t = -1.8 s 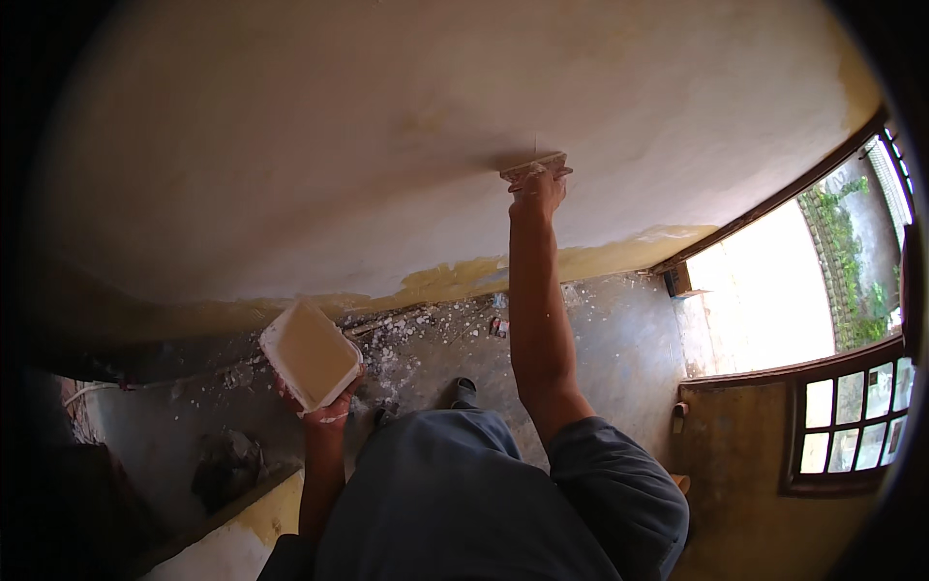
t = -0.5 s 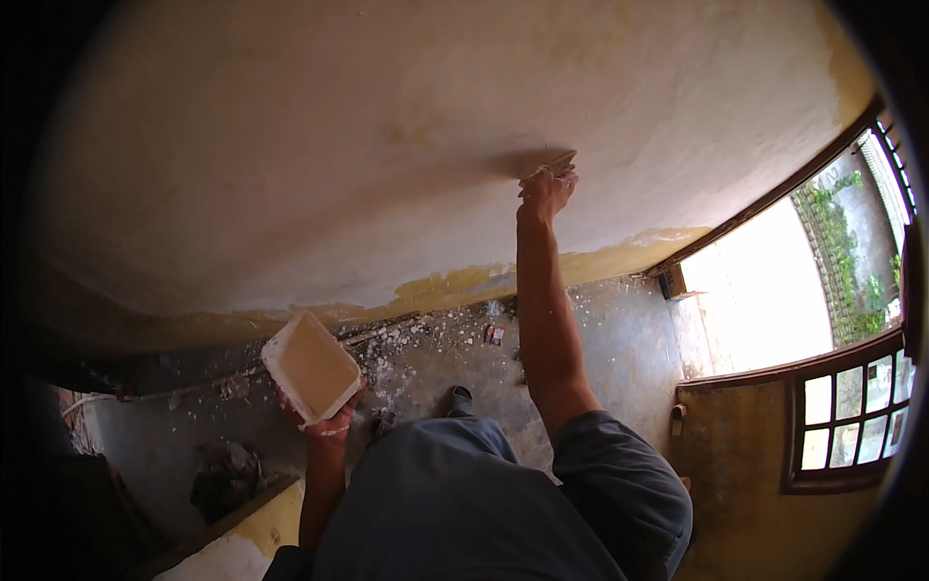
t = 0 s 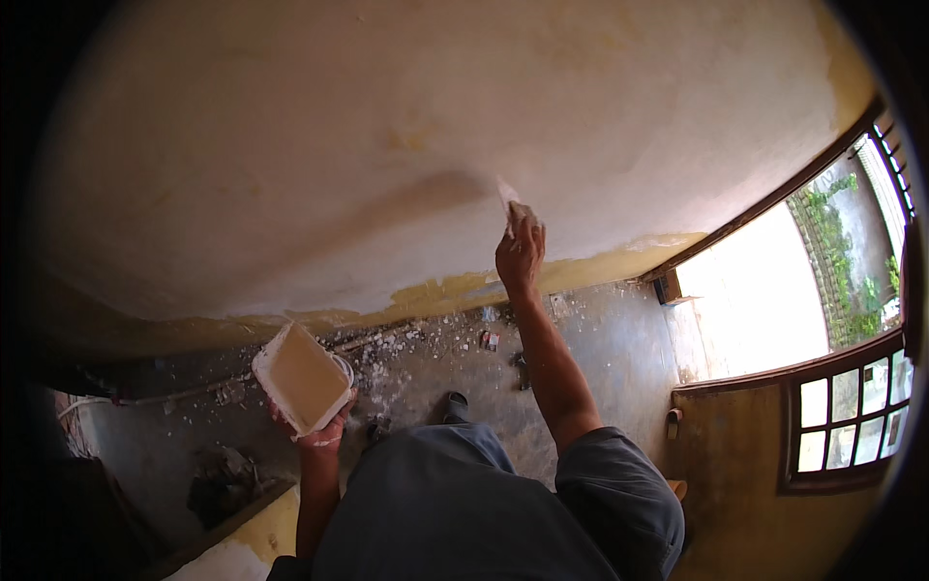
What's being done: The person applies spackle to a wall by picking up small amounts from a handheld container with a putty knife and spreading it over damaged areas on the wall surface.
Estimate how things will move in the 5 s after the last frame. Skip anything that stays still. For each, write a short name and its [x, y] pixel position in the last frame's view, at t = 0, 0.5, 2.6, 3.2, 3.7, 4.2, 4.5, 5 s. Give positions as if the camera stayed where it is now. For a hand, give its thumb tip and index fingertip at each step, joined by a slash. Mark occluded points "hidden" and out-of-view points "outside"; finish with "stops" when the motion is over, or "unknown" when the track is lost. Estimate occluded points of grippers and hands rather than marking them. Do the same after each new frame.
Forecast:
white rectangular spackle tub: [302, 379] [303, 376] [328, 348] [333, 342] [368, 334] [350, 342] [364, 336] [376, 339]
reddish wide putty knife: [512, 203] [515, 218] [329, 332] [401, 307] [538, 255] [656, 141] [621, 215] [688, 112]
left hand: [270, 399]/[292, 357] [272, 396]/[300, 350] [299, 351]/[325, 320] [295, 347]/[320, 316] [323, 349]/[354, 309] [334, 358]/[344, 319] [323, 353]/[350, 314] [338, 352]/[366, 314]
right hand: [513, 225]/[517, 204] [528, 231]/[530, 216] [326, 322]/[328, 279] [404, 293]/[411, 266] [557, 252]/[556, 247] [665, 153]/[669, 153] [624, 212]/[629, 206] [695, 126]/[692, 113]

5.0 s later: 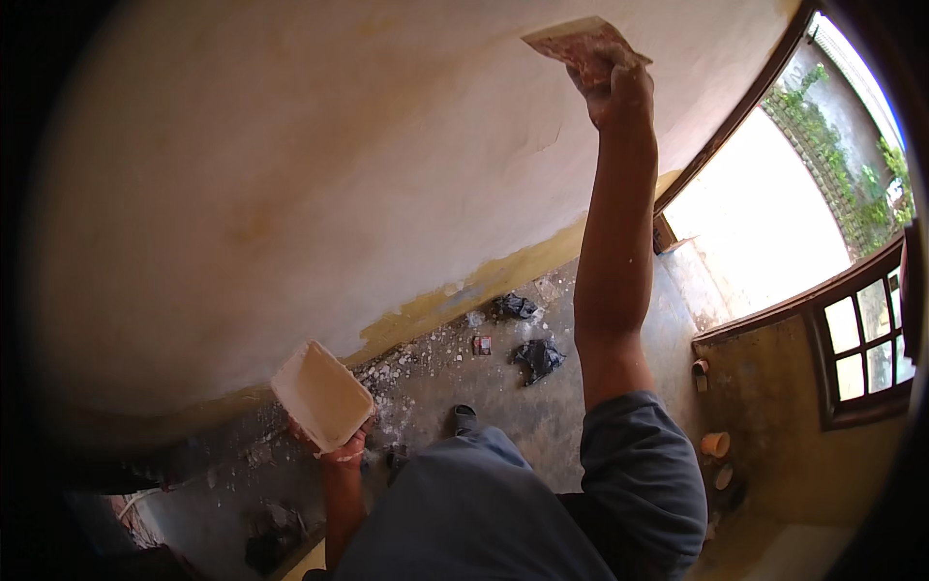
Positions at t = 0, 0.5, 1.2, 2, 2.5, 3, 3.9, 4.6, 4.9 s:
reddish wide putty knife: [584, 46] [582, 69] [584, 142] [590, 73] [547, 181] outside outside [507, 93] [376, 225]
right hand: [597, 60]/[589, 45] [589, 63]/[574, 66] [589, 141]/[591, 136] [560, 91]/[571, 74] [545, 171]/[548, 163] [551, 18]/outside [531, 8]/outside [481, 120]/[491, 106] [408, 232]/[392, 219]

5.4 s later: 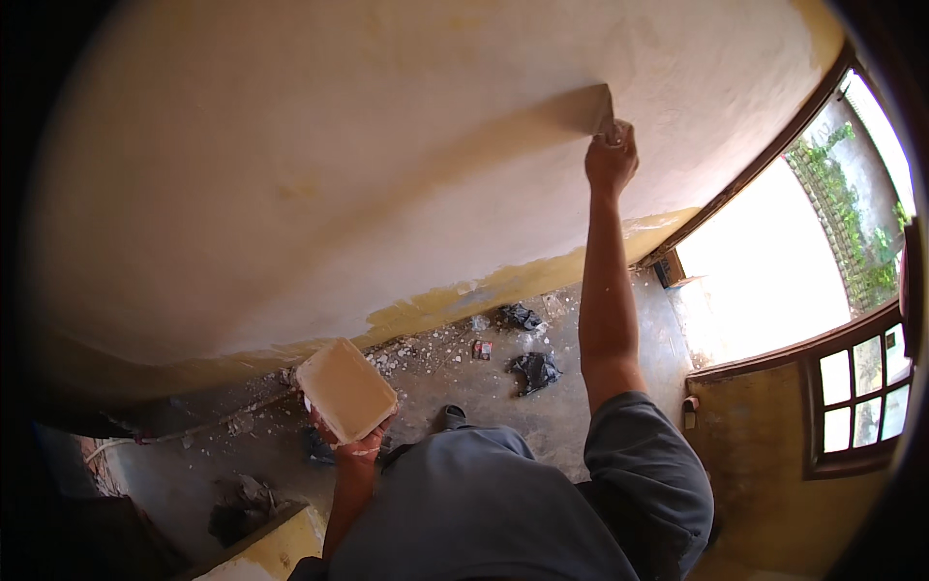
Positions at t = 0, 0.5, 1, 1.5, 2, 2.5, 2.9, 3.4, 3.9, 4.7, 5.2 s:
reddish wide putty knife: [608, 116] [498, 45] [369, 240] [354, 191] [375, 3] [423, 232] [372, 352] [349, 374] [343, 377] [340, 386] [351, 376]
left hand: [309, 410]/[336, 370] [309, 411]/[334, 371] [312, 402]/[341, 365] [319, 410]/[348, 376] [317, 406]/[344, 375] [313, 404]/[345, 373] [310, 395]/[338, 362] [313, 392]/[344, 356] stops
right hand: [594, 134]/[600, 126] [489, 89]/[491, 63] [363, 256]/[345, 239] [367, 217]/[339, 207] [394, 37]/[380, 11] [440, 248]/[434, 232] [381, 353]/[397, 300] [355, 374]/[347, 332] [344, 383]/[331, 348] [339, 377]/[332, 340] [347, 368]/[338, 329]

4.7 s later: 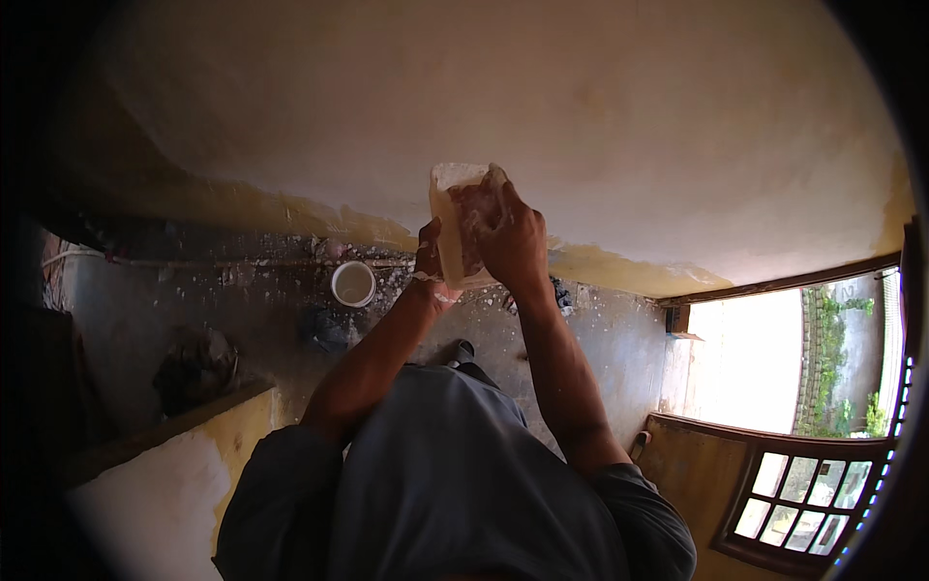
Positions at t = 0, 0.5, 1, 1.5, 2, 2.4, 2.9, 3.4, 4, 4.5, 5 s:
white rectangular spackle tub: [463, 227] [467, 228] [461, 229] [474, 228] [495, 230] [514, 228] [514, 225] [432, 242] [426, 239] [423, 242] [416, 245]
reddish wide putty knife: [478, 218] [494, 215] [476, 222] [517, 221] [540, 219] [565, 221] [601, 233] [727, 181] [705, 180] [657, 133] [665, 192]
left hand: [437, 211]/[475, 194] [435, 214]/[473, 199] [440, 214]/[480, 197] [444, 208]/[478, 197] [469, 212]/[500, 204] [486, 210]/[516, 202] [476, 207]/[506, 196] [396, 239]/[431, 215] [384, 242]/[420, 213] [383, 246]/[420, 214] [378, 248]/[413, 219]
right hand: [487, 206]/[502, 170] [497, 204]/[511, 165] [488, 214]/[500, 176] [520, 211]/[544, 179] [542, 217]/[566, 180] [571, 218]/[596, 191] [617, 235]/[628, 226] [721, 193]/[728, 188] [711, 182]/[708, 179] [651, 149]/[663, 134] [669, 192]/[663, 193]

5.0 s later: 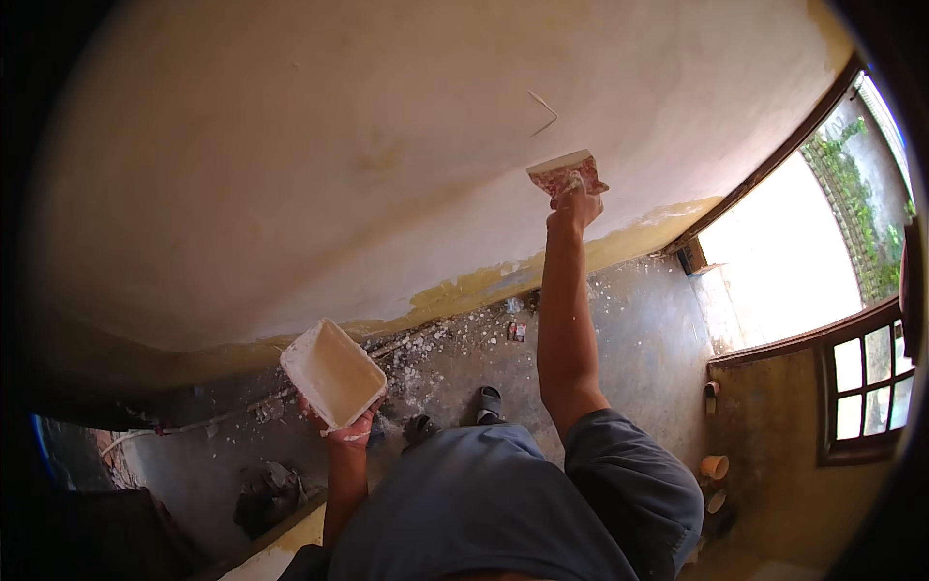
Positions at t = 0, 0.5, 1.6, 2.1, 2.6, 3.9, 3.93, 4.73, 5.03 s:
reddish wide putty knife: [566, 176] [443, 105] [415, 101] [467, 109] [511, 48] [499, 212] [522, 201] [503, 188] [487, 186]
right hand: [570, 173]/[564, 178] [440, 140]/[448, 120] [403, 133]/[414, 114] [467, 142]/[458, 114] [479, 87]/[487, 66] [501, 225]/[507, 213] [520, 213]/[529, 205] [500, 205]/[502, 185] [493, 212]/[477, 192]

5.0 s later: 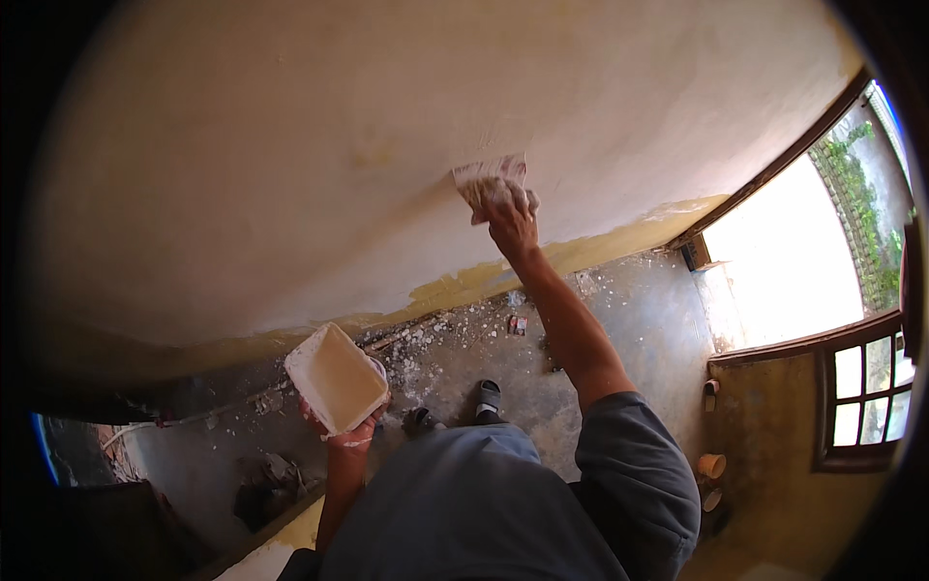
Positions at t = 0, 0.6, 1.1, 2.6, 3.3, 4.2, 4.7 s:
white rectangular spackle tub: [335, 379] [335, 383] [335, 382] [338, 380] [341, 379] [348, 354] [335, 346]
reddish wide putty knife: [491, 183] [502, 140] [513, 186] [472, 181] [499, 193] [357, 323] [327, 341]
left hand: [302, 404]/[332, 356] [301, 402]/[328, 355] [303, 405]/[327, 353] [305, 401]/[330, 354] [309, 405]/[334, 361] [317, 372]/[338, 338] [308, 361]/[335, 312]
right hand: [496, 210]/[480, 190] [499, 153]/[510, 146] [507, 204]/[506, 184] [467, 200]/[480, 190] [509, 206]/[511, 195] [354, 311]/[353, 285] [321, 340]/[323, 314]

